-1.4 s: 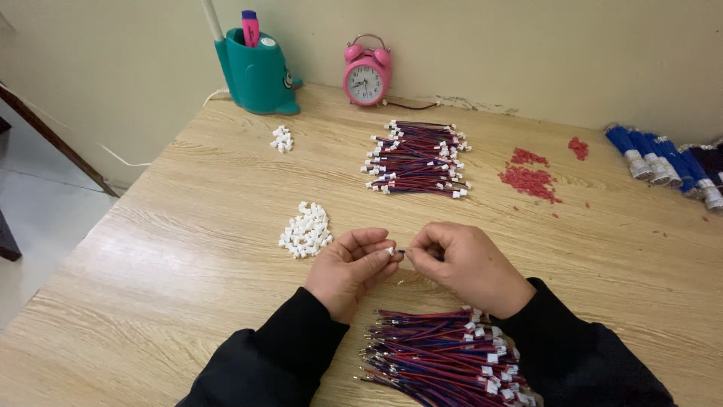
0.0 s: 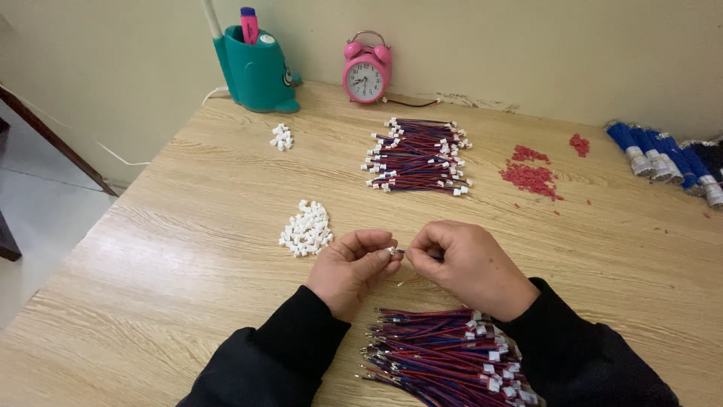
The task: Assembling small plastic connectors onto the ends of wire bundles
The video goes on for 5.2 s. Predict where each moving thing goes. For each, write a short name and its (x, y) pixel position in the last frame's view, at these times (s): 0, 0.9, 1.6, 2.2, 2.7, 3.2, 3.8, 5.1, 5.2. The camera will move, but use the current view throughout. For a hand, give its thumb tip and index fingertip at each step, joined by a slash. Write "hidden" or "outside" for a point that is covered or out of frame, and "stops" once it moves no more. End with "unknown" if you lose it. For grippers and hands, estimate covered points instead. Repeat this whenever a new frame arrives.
red and blue wire pair: (423, 254) (424, 255) (423, 255) (422, 255) (420, 255) (419, 253) (416, 255) (401, 245) (402, 245)
left hand: (389, 254)/(388, 236) (392, 256)/(389, 236) (391, 256)/(389, 237) (391, 255)/(390, 237) (391, 253)/(391, 239) (391, 253)/(391, 241) (392, 252)/(389, 239) (379, 241)/(380, 230) (379, 242)/(381, 230)
right hand: (410, 256)/(414, 257) (413, 255)/(422, 256) (411, 260)/(420, 260) (412, 254)/(415, 259) (411, 255)/(411, 260) (408, 256)/(410, 256) (406, 251)/(408, 256) (394, 258)/(390, 253) (397, 250)/(397, 250)

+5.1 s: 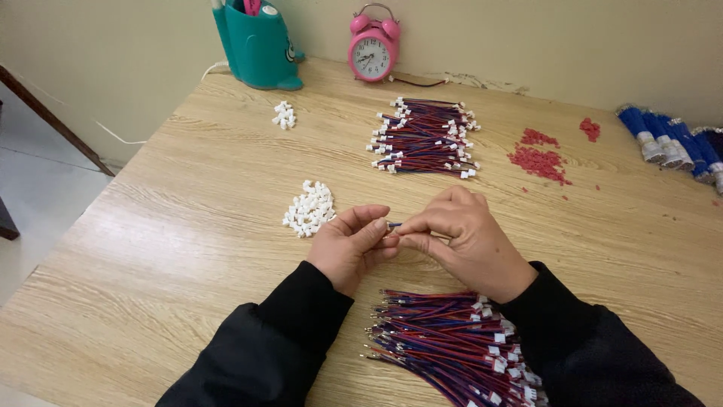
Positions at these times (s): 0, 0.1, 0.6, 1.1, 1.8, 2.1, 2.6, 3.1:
red and blue wire pair: (407, 227) (408, 228) (409, 225) (408, 229) (424, 194) stops
small white plastic connector: (386, 226) (387, 227) (390, 228) (391, 230) (387, 207) (384, 197) stops
small bunch of red and blue wires: hidden hidden hidden hidden (429, 298) (426, 299) (422, 277) (429, 277)
left hand: (384, 223)/(386, 212) (385, 224)/(386, 212) (386, 225)/(388, 213) (389, 227)/(390, 214) (401, 221)/(394, 192) (418, 251)/(420, 227) (414, 246)/(420, 225) (426, 261)/(426, 233)
right hand: (402, 240)/(398, 234) (405, 231)/(405, 232) (411, 228)/(413, 232) (408, 234)/(412, 236) (463, 284)/(463, 270) (460, 293)/(464, 285) (437, 256)/(433, 244) (443, 254)/(439, 241)

